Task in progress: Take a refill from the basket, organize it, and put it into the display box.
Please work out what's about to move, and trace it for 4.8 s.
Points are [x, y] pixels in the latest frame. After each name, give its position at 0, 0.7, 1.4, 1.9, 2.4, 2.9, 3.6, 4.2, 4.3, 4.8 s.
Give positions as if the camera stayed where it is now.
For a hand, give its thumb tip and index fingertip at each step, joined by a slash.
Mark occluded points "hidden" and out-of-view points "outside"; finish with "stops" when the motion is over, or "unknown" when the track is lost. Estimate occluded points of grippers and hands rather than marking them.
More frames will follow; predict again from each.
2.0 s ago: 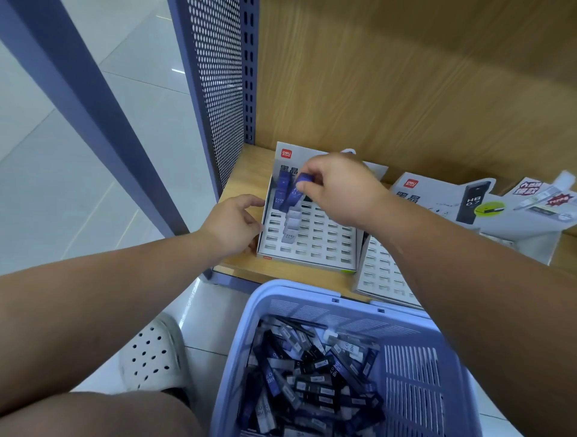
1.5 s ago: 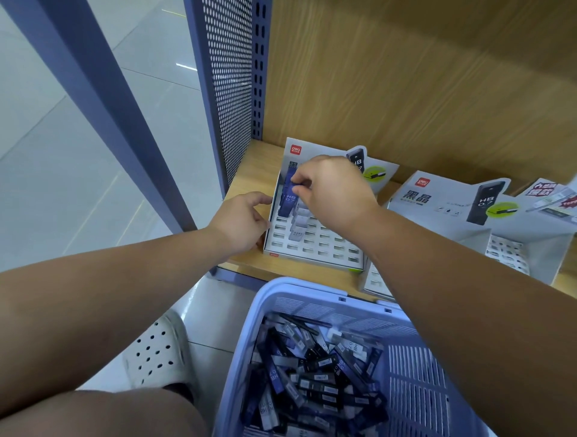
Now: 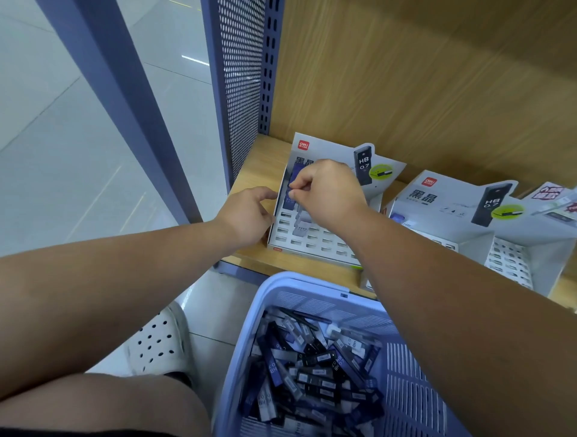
bunch of lead refill cases: hidden hidden hidden hidden hidden hidden hidden [320, 380] [322, 374] [392, 367]
left hand: [270, 214]/[277, 194] [261, 322]/[260, 296] [240, 369]/[240, 332] [239, 366]/[240, 330] [242, 365]/[243, 327] [242, 363]/[242, 325] [243, 363]/[242, 325] [244, 363]/[244, 325] [245, 363]/[244, 324] [375, 345]/[377, 334]
right hand: [292, 189]/[292, 191] [345, 350]/[345, 344] [304, 411]/[307, 354] [300, 423]/[303, 365] [295, 433]/[297, 396] [297, 435]/[296, 399] outside/[306, 402] [308, 409]/[313, 365] [310, 404]/[312, 365] [354, 395]/[356, 345]

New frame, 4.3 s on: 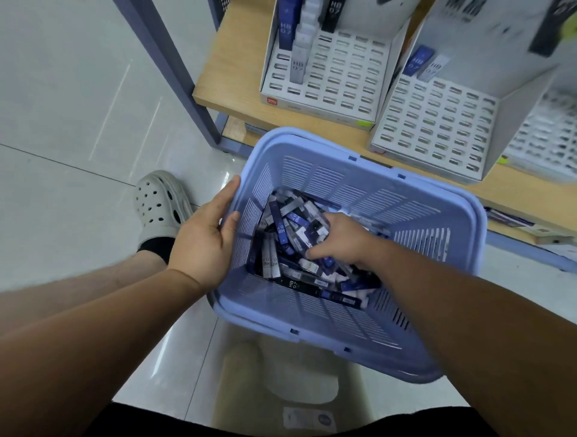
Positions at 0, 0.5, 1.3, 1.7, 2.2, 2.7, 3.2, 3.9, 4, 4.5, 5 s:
bunch of lead refill cases: [318, 237] [372, 178] [495, 123] [558, 92] [540, 128] [492, 120] [480, 104] [528, 105] [545, 114] [555, 122] [565, 115]
light grey lead refill case: hidden hidden [454, 110] [495, 57] [372, 15] [297, 60] [298, 65] [306, 68] stops
blue lead refill case: hidden hidden hidden hidden hidden hidden hidden [531, 61] [537, 60] [511, 49] [441, 41]
left hand: [235, 210]/[234, 175] [348, 131]/[355, 128] [481, 21]/[469, 38] outside [357, 3]/outside [278, 59]/[284, 63] [280, 60]/[281, 66] [488, 98]/[513, 46] [487, 87]/[528, 57] [501, 43]/[506, 41] [436, 34]/[438, 26]
right hand: [304, 258]/[311, 232] [322, 200]/[335, 159] [443, 97]/[422, 79] [521, 78]/[481, 50] [505, 94]/[502, 82] [451, 92]/[459, 77] [439, 72]/[447, 60] [508, 52]/[517, 51] [523, 56]/[523, 60] [535, 69]/[534, 72] [557, 58]/[546, 63]

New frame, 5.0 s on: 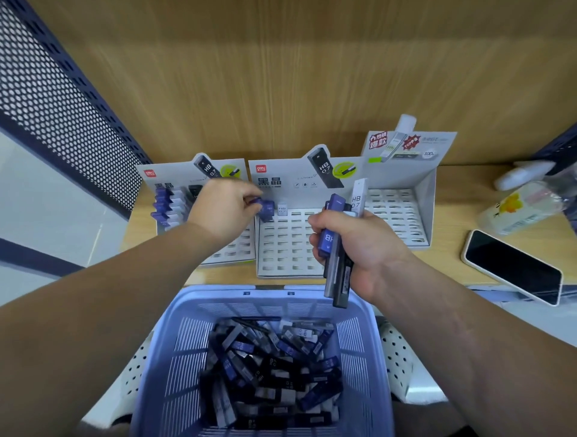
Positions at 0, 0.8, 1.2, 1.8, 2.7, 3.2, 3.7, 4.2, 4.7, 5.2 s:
bunch of lead refill cases: [338, 243] [336, 245] [352, 242] [351, 246] [349, 253] [352, 253] [351, 254] [355, 240] [356, 257] [362, 244]
blue lead refill case: hidden hidden [340, 220] [290, 184] [267, 219] [268, 219] [269, 220] hidden hidden hidden
blue lead refill case: hidden hidden hidden hidden hidden hidden hidden hidden [336, 243] [314, 234]
left hand: [257, 203]/[258, 197] [284, 204]/[282, 202] [332, 239]/[328, 225] [269, 191]/[274, 183] [256, 210]/[265, 210] [258, 209]/[267, 212] [259, 218]/[262, 220] [322, 209]/[328, 218] [326, 237]/[328, 219] [307, 252]/[326, 214]
right hand: [306, 219]/[315, 213] [301, 220]/[315, 213] [317, 208]/[332, 208] [316, 221]/[331, 213] [313, 230]/[327, 221] [316, 230]/[329, 221] [316, 231]/[329, 221] [325, 211]/[338, 209] [316, 223]/[323, 235] [328, 218]/[342, 210]

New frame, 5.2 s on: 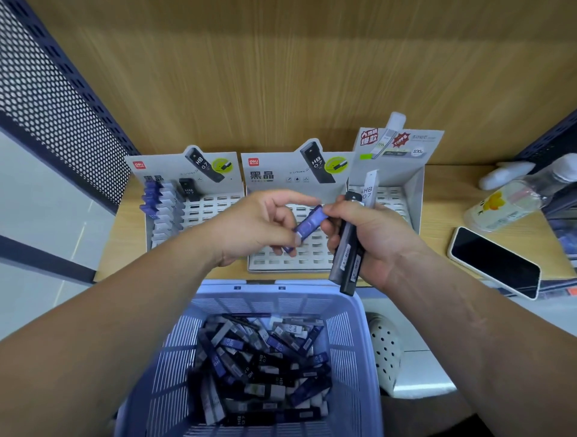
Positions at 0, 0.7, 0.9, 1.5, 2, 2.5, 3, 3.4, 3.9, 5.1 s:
bunch of lead refill cases: [352, 236] [352, 235] [349, 236] [349, 242] [348, 243] [360, 227] [372, 232] [360, 227] [336, 233] [300, 230]
blue lead refill case: [307, 226] [310, 217] [281, 217] [258, 224] stops
light grey lead refill case: hidden hidden hidden hidden hidden [343, 239] [341, 232] [309, 203] [283, 222] [170, 171]
left hand: [299, 244]/[318, 207] [306, 231]/[320, 205] [280, 210]/[287, 200] [257, 218]/[256, 215] [255, 220]/[255, 217] [331, 218]/[322, 230] [329, 240]/[334, 239] [283, 202]/[296, 196] [280, 233]/[279, 223] [194, 172]/[198, 169]
right hand: [320, 210]/[334, 202] [316, 211]/[331, 199] [315, 211]/[330, 200] [317, 219]/[327, 211] [315, 220]/[326, 212] [335, 186]/[349, 192] [339, 183]/[354, 201] [327, 186]/[340, 195] [303, 200]/[313, 209] [264, 198]/[275, 204]

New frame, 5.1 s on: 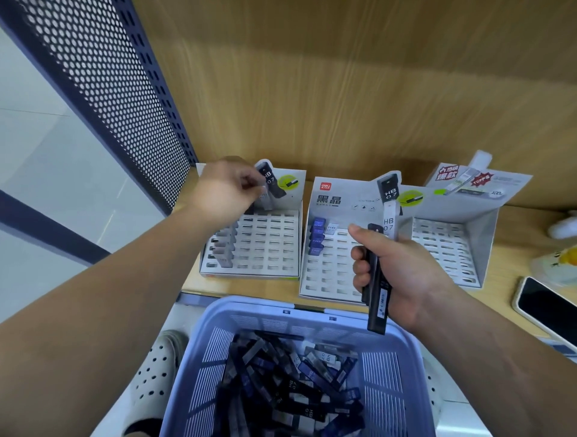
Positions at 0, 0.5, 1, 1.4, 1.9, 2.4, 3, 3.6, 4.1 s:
bunch of lead refill cases: [380, 268] [382, 272] [381, 273] [379, 274] [376, 283] [373, 287] [396, 268] [393, 266] [389, 266]
light grey lead refill case: [264, 196] [259, 202] [262, 205] [263, 224] stops
black lead refill case: hidden hidden hidden hidden hidden [377, 325] [375, 305] [344, 266] [341, 274]
white slotted display box: [252, 228] [252, 228] [252, 228] [252, 228] [252, 228] [251, 248] stops
left hand: [261, 189]/[267, 187] [253, 196]/[259, 193] [252, 202]/[258, 202] [253, 211]/[255, 196] [257, 292]/[273, 259] [291, 292]/[290, 288] [361, 307]/[365, 286] [326, 272]/[345, 250] [337, 277]/[340, 268]
right hand: [344, 229]/[353, 237] [343, 234]/[352, 242] [343, 237]/[352, 245] [339, 240]/[349, 246] [335, 245]/[345, 250] [339, 236]/[347, 252] [371, 218]/[377, 241] [361, 218]/[374, 236] [353, 223]/[366, 243]

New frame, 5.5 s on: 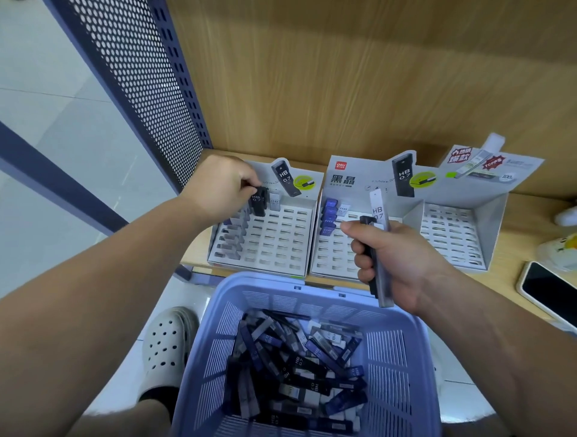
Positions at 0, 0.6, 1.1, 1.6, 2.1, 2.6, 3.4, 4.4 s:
bunch of lead refill cases: [379, 248] [384, 247] [393, 255] [393, 255] [386, 250] [373, 252] [375, 253] [392, 235]
black lead refill case: hidden hidden hidden [385, 255] [347, 218] [255, 214] [255, 210] [262, 215]
black lead refill case: hidden hidden hidden hidden [377, 259] [366, 261] [368, 263] [371, 232]
left hand: [251, 188]/[256, 186] [286, 194]/[281, 199] [368, 228]/[376, 221] [367, 232]/[372, 221] [320, 199]/[325, 182] [249, 200]/[258, 191] [252, 204]/[260, 198] [366, 247]/[359, 237]
right hand: [340, 227]/[349, 227] [354, 203]/[364, 223] [362, 209]/[362, 225] [363, 215]/[354, 222] [366, 218]/[366, 219] [350, 221]/[348, 220] [351, 221]/[348, 220] [380, 196]/[377, 196]

